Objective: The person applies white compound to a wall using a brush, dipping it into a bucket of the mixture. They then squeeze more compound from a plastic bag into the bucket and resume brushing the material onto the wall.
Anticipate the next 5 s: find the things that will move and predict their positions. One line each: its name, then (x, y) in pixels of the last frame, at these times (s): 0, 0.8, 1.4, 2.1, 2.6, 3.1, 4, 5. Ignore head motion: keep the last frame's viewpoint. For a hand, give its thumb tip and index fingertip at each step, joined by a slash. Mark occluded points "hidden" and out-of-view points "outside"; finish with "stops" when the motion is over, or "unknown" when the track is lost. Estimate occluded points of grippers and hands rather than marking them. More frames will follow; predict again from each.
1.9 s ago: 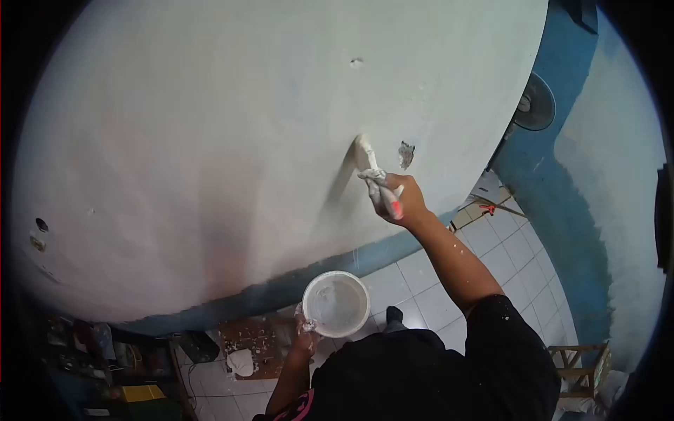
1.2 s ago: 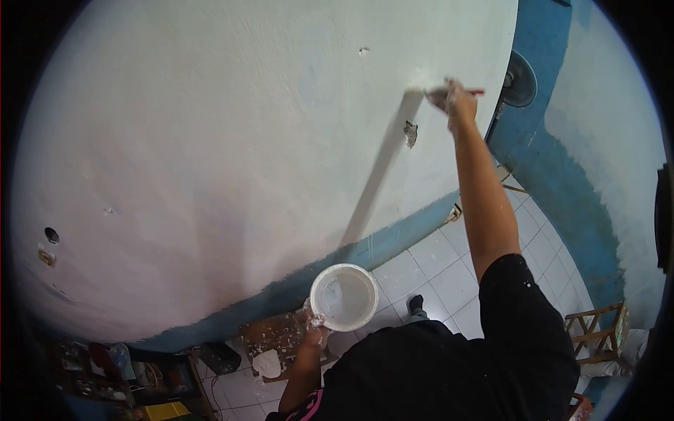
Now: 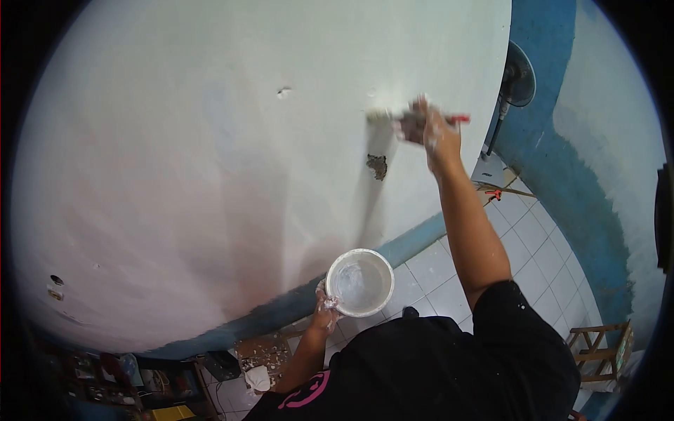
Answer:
wide paintbrush with red-tipped handle: (411, 119) (439, 98) (489, 83) (495, 92) (496, 96) (481, 146) (483, 124) (370, 257)
white plastic bucket: (360, 283) (381, 262) (387, 260) (419, 219) (440, 195) (435, 204) (436, 216) (348, 263)
left hand: (335, 295)/(330, 281) (356, 278)/(354, 264) (360, 269)/(363, 261) (404, 225)/(400, 220) (425, 199)/(423, 197) (415, 209)/(417, 206) (421, 222)/(420, 219) (337, 291)/(309, 266)
right hand: (425, 99)/(410, 105) (444, 106)/(430, 106) (497, 90)/(485, 88) (504, 94)/(496, 90) (508, 93)/(500, 92) (484, 145)/(481, 144) (490, 129)/(484, 126) (383, 270)/(370, 259)

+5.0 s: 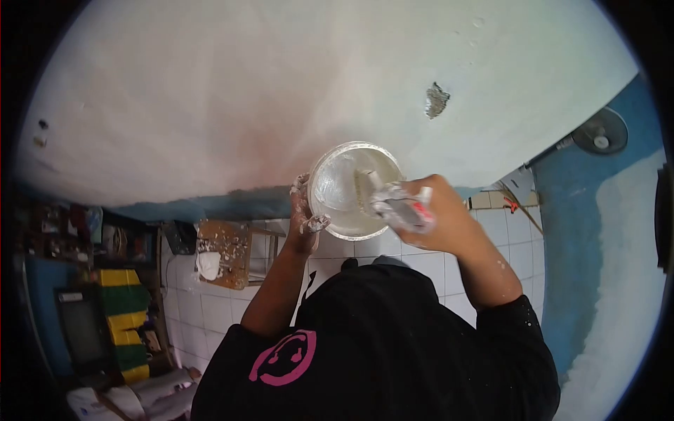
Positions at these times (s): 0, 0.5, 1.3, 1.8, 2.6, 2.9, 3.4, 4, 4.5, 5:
wide paintbrush with red-tipped handle: (388, 200) (314, 243) (211, 302) (223, 289) (378, 220) (427, 126) (405, 131) (402, 128) (439, 132) (444, 158)
white plastic bucket: (355, 191) (331, 244) (212, 297) (234, 291) (268, 240) (267, 239) (278, 224) (283, 217) (294, 216) (305, 218)
left hand: (326, 220)/(308, 173) (307, 274)/(289, 227) (191, 292)/(202, 273) (206, 284)/(220, 271) (247, 249)/(246, 231) (242, 252)/(243, 237) (253, 231)/(256, 212) (258, 218)/(264, 202) (268, 217)/(272, 199) (281, 217)/(286, 199)
right hand: (395, 224)/(386, 202) (318, 246)/(318, 234) (210, 306)/(214, 304) (221, 303)/(225, 299) (386, 223)/(384, 217) (436, 143)/(438, 134) (420, 142)/(421, 135) (409, 150)/(413, 141) (449, 160)/(448, 148) (456, 168)/(453, 162)

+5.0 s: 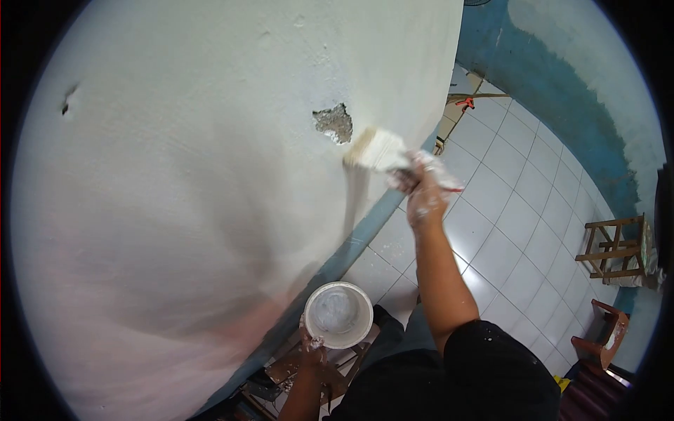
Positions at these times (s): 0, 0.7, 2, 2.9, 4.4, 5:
wide paintbrush with red-tipped handle: (398, 161) (452, 103) (459, 82) (465, 116) (361, 159) (301, 282)
white plastic bucket: (338, 315) (388, 274) (388, 262) (432, 219) (370, 353) (361, 367)
left hand: (320, 336)/(309, 315) (371, 300)/(354, 278) (365, 283)/(361, 269) (423, 237)/(407, 233) (359, 382)/(338, 366) (344, 394)/(338, 377)
right hand: (420, 160)/(409, 154) (470, 106)/(462, 104) (466, 76)/(460, 76) (467, 110)/(462, 110) (388, 154)/(370, 145) (307, 284)/(298, 261)

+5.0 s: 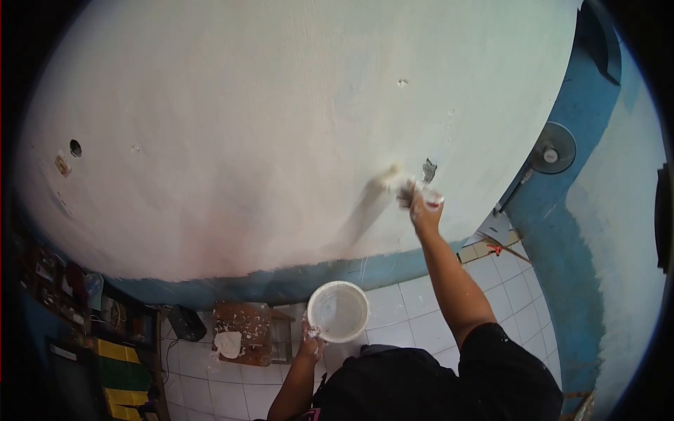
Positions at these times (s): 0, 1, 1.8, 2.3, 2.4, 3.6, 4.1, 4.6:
wide paintbrush with red-tipped handle: (406, 187) (434, 111) (465, 26) (431, 65) (457, 4) (384, 154) (404, 68) (333, 145)
white plastic bucket: (338, 312) (344, 283) (342, 280) (337, 274) (335, 275) (335, 283) (322, 299) (276, 318)
left hand: (310, 322)/(313, 311) (323, 297)/(315, 279) (315, 293)/(318, 280) (305, 286)/(310, 271) (304, 286)/(310, 272) (304, 290)/(307, 274) (299, 312)/(297, 301) (248, 325)/(255, 316)
right hand: (413, 184)/(409, 183) (441, 138)/(437, 119) (480, 48)/(468, 32) (452, 93)/(430, 75) (470, 56)/(454, 36) (394, 183)/(380, 170) (412, 97)/(400, 85) (353, 159)/(340, 153)

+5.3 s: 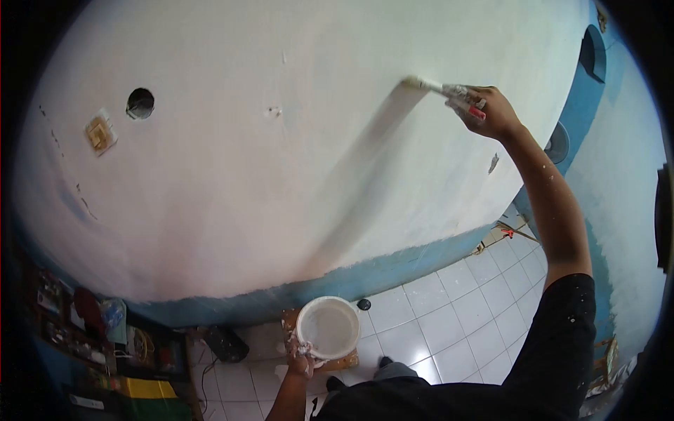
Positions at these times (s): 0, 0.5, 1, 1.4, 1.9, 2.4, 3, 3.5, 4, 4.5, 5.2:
wide paintbrush with red-tipped handle: (448, 94) (448, 141) (409, 222) (352, 160) (279, 189) (216, 248) (225, 245) (238, 270) (251, 263) (279, 234) (304, 271)
white plastic bucket: (329, 328) (350, 309) (345, 311) (307, 312) (244, 326) (223, 325) (223, 329) (219, 335) (226, 331) (224, 325) (239, 314)
left hand: (308, 346)/(303, 326) (326, 322)/(323, 309) (323, 327)/(315, 314) (283, 328)/(281, 314) (224, 338)/(224, 324) (201, 334)/(205, 321) (202, 337)/(205, 324) (199, 344)/(205, 332) (200, 336)/(208, 327) (200, 330)/(213, 322) (213, 314)/(235, 310)
right hand: (456, 107)/(448, 94) (463, 158)/(454, 151) (419, 237)/(408, 228) (365, 189)/(349, 172) (287, 203)/(273, 196) (225, 264)/(214, 257) (232, 260)/(226, 259) (247, 284)/(244, 284) (253, 285)/(251, 281) (281, 243)/(282, 243) (303, 274)/(304, 276)

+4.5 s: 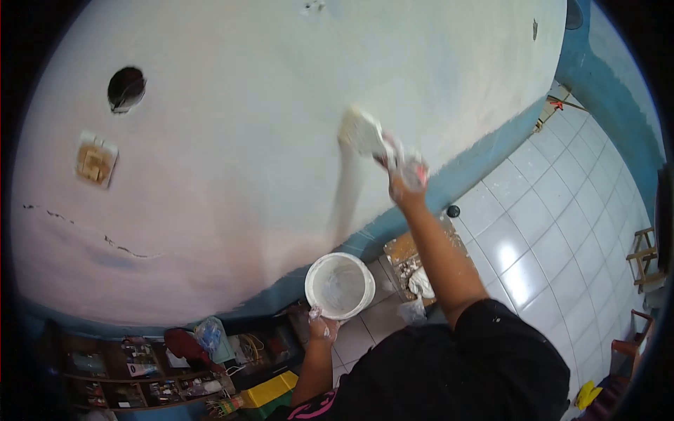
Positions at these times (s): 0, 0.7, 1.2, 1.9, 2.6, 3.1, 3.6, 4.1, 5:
wide paintbrush with red-tipped handle: (381, 146) (407, 187) (414, 175) (423, 168) (444, 81) (446, 94) (463, 86) (488, 76) (492, 117)
white plastic bucket: (339, 286) (355, 266) (334, 261) (340, 265) (377, 266) (380, 274) (393, 280) (441, 222) (459, 219)
left hand: (317, 305)/(324, 289) (329, 280)/(347, 264) (305, 268)/(319, 257) (309, 269)/(328, 256) (348, 277)/(361, 263) (353, 293)/(363, 275) (371, 304)/(373, 282) (423, 242)/(420, 228) (455, 245)/(441, 232)
right hand: (388, 156)/(390, 155) (408, 191)/(410, 193) (422, 178)/(429, 183) (429, 171)/(436, 170) (460, 96)/(461, 89) (464, 97)/(456, 92) (474, 81)/(466, 79) (501, 76)/(493, 76) (494, 115)/(488, 117)

